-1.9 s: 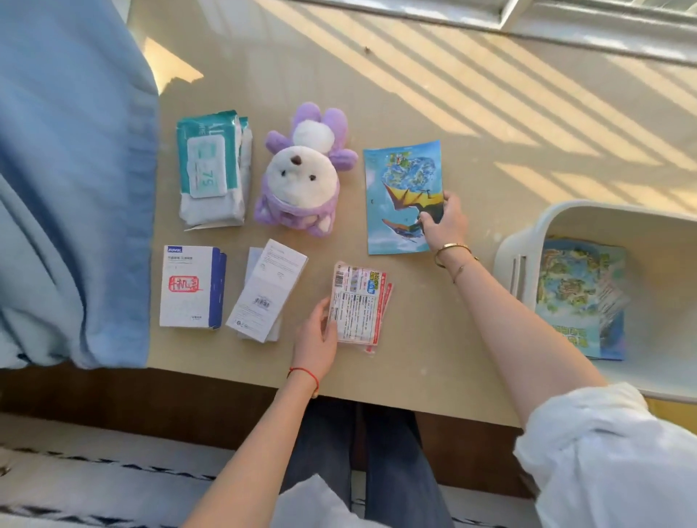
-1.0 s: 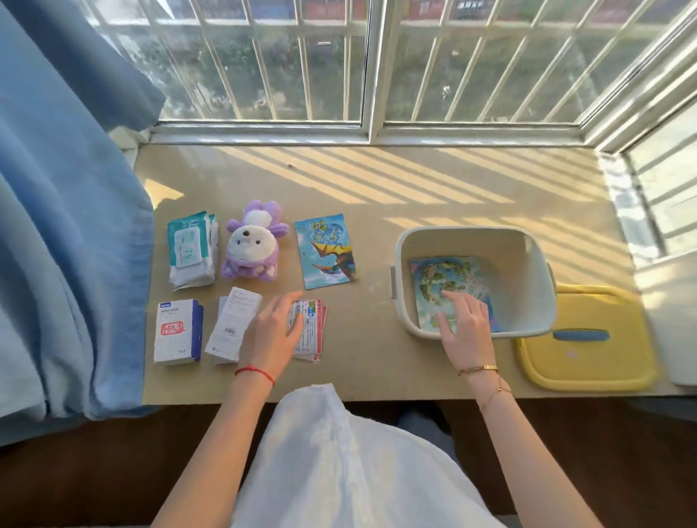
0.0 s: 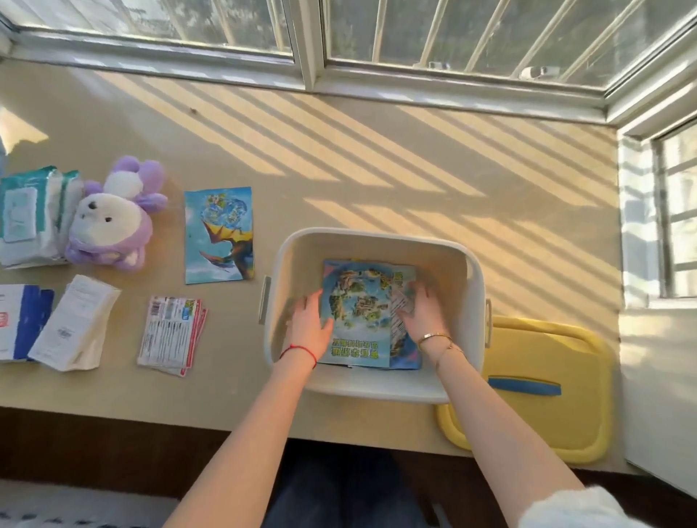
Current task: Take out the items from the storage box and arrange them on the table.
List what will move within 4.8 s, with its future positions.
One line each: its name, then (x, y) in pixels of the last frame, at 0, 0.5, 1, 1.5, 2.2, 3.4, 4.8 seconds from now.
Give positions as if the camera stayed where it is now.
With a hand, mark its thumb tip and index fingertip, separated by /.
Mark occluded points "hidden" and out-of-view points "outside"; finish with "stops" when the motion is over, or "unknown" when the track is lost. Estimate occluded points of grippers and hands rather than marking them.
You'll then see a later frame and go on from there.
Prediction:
blue island booklet: (358, 314) (366, 313) (352, 322) (234, 394) (10, 334) (209, 236) (209, 236)
red and white packet: (401, 300) (407, 297) (436, 319) (386, 349) (163, 326) (179, 320) (161, 335)
left hand: (331, 315)/(319, 287) (331, 323)/(319, 283) (311, 327)/(320, 287) (166, 421)/(164, 379) outside (81, 278)/(89, 259) (146, 376)/(153, 344)
right hand: (401, 309)/(410, 285) (410, 308)/(412, 296) (460, 321)/(462, 287) (420, 358)/(429, 316) (158, 338)/(169, 294) (168, 315)/(166, 283) (390, 389)/(405, 359)

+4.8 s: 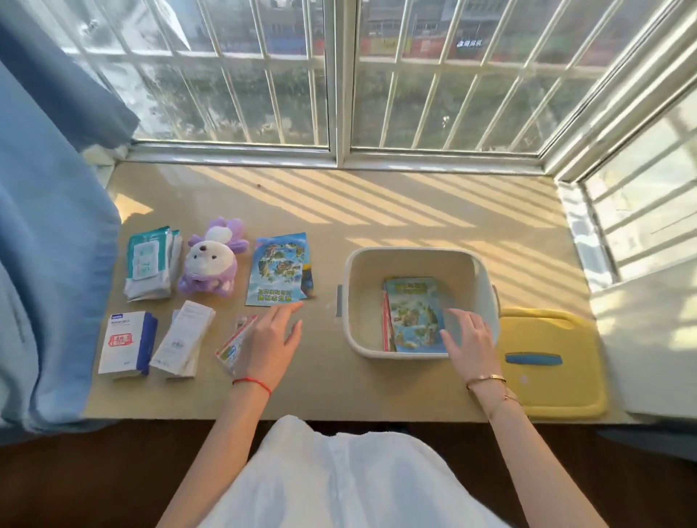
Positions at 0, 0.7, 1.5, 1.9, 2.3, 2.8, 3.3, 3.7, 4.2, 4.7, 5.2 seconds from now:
blue island booklet: (415, 315) (415, 315) (414, 316) (433, 304) (435, 305) (432, 301) (430, 291) (386, 281) (273, 264) (271, 264) (273, 272)
red and white packet: (387, 322) (387, 322) (387, 322) (397, 316) (397, 317) (386, 303) (370, 297) (307, 303) (202, 322) (237, 343) (241, 345)
left hand: (298, 324)/(299, 305) (387, 306)/(382, 293) (391, 315)/(384, 302) (396, 318)/(387, 303) (396, 323)/(385, 308) (375, 306)/(374, 283) (355, 306)/(359, 273) (289, 314)/(276, 281) (169, 327)/(158, 298) (213, 342)/(209, 321) (214, 345)/(212, 327)
right hand: (443, 334)/(450, 314) (429, 313)/(442, 298) (433, 313)/(441, 305) (454, 301)/(458, 295) (454, 304)/(457, 295) (451, 301)/(454, 273) (454, 288)/(451, 258) (412, 277)/(408, 243) (292, 263)/(296, 230) (276, 262)/(283, 239) (288, 268)/(293, 254)

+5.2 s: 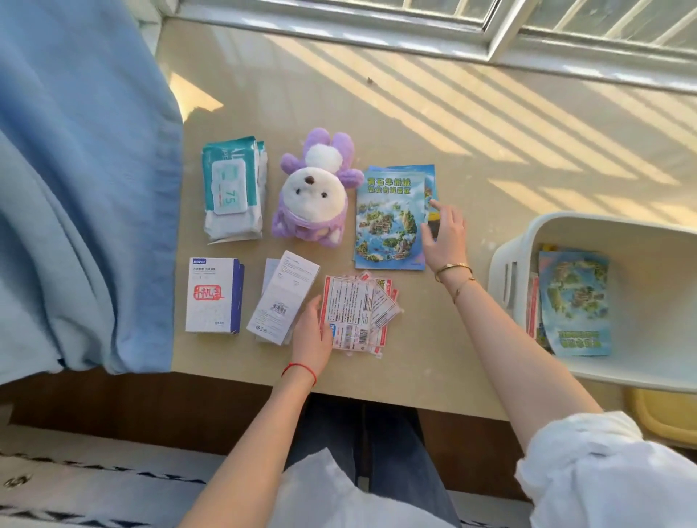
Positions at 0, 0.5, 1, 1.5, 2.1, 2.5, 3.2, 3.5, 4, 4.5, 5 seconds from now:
blue island booklet: (575, 303) (575, 303) (575, 303) (575, 303) (575, 303) (569, 304) (654, 299) (645, 303) (661, 310) (678, 340) (485, 277)
red and white packet: hidden hidden hidden (548, 317) (548, 317) (548, 317) (565, 316) (549, 314) (576, 297) (583, 350) (361, 339)
left hand: (330, 321)/(324, 294) (340, 337)/(342, 307) (545, 361)/(550, 324) (604, 314)/(602, 287) (545, 303)/(530, 283) (543, 304)/(534, 284) (559, 312)/(536, 287) (550, 312)/(523, 296) (579, 291)/(565, 278) (582, 346)/(555, 318) (347, 339)/(331, 317)
right hand: (426, 226)/(433, 205) (522, 340)/(531, 311) outside (685, 323)/(687, 296) (594, 298)/(612, 284) (580, 297)/(605, 284) (673, 293)/(681, 275) (669, 294)/(676, 277) (692, 295)/outside outside (520, 258)/(526, 236)

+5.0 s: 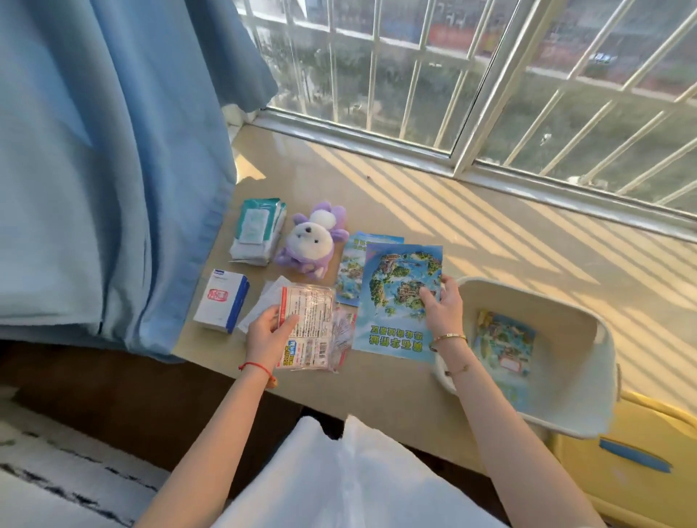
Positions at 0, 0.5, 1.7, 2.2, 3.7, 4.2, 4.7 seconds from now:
blue island booklet: (399, 300) (368, 261) (370, 266) stops
island booklets with red-bordered label: (505, 354) (505, 354) (505, 354) (505, 354) (481, 342) (480, 330) (443, 328)
red and white packet: (307, 327) (316, 335) stops
left hand: (296, 319)/(291, 307) (308, 325)/(309, 322) (287, 317)/(293, 297) (400, 348)/(404, 328) (469, 344)/(467, 328) (465, 333)/(460, 315) (425, 339)/(414, 321)
right hand: (421, 290)/(430, 278) (385, 253)/(394, 249) (413, 365)/(425, 342) (556, 418)/(566, 393) (517, 362)/(528, 348) (518, 334)/(517, 323) (537, 356)/(534, 341)

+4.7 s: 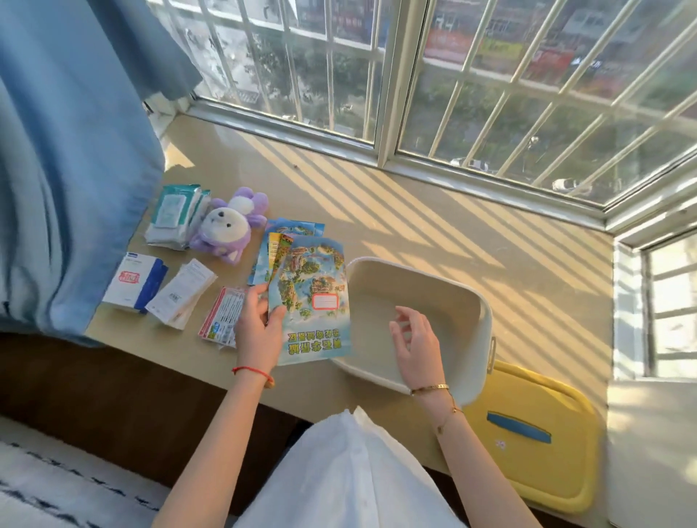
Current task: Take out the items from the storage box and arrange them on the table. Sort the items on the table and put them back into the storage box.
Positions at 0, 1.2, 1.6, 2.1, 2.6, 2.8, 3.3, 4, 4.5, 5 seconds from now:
island booklets with red-bordered label: (310, 298) (288, 256) stops
red and white packet: (224, 317) (224, 317) (224, 317) (224, 317) (224, 317) (224, 317) (224, 317) (233, 316) (234, 316) (279, 295)
left hand: (282, 307)/(272, 289) (260, 246)/(261, 237) (255, 248)/(254, 233) (182, 274)/(188, 262) (124, 323)/(131, 306) (135, 320)/(141, 304) (203, 318)/(200, 297) (217, 312)/(214, 294) (207, 303)/(207, 284) (264, 269)/(255, 257)
right hand: (394, 324)/(395, 310) (326, 276)/(335, 265) (324, 276)/(332, 263) (292, 300)/(299, 285) (256, 338)/(263, 322) (241, 336)/(253, 320) (239, 324)/(258, 322) (238, 311)/(263, 314) (238, 309)/(251, 305) (286, 288)/(302, 283)

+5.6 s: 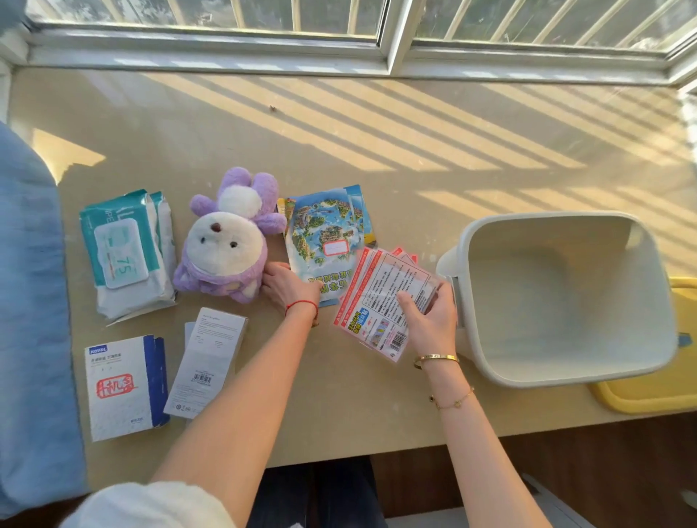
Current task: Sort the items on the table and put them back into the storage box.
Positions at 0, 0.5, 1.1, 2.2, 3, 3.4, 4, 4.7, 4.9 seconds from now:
island booklets with red-bordered label: (327, 240) (324, 249) (331, 244) (344, 239) (359, 233) (336, 243) (450, 252) (511, 297) (490, 305)
red and white packet: (390, 304) (386, 309) (385, 318) (389, 309) (391, 311) (412, 311) (605, 300) (572, 304) (558, 306)
left hand: (321, 283)/(283, 269) (310, 291)/(276, 259) (321, 282)/(293, 265) (323, 272)/(311, 256) (336, 262)/(317, 253) (303, 273)/(291, 237) (434, 303)/(428, 250) (514, 326)/(496, 297) (488, 325)/(472, 307)
right hand: (401, 292)/(419, 279) (397, 299)/(416, 286) (397, 309)/(418, 297) (402, 302)/(422, 290) (405, 305)/(423, 293) (428, 304)/(450, 289) (631, 290)/(648, 270) (584, 291)/(598, 267) (572, 293)/(581, 271)

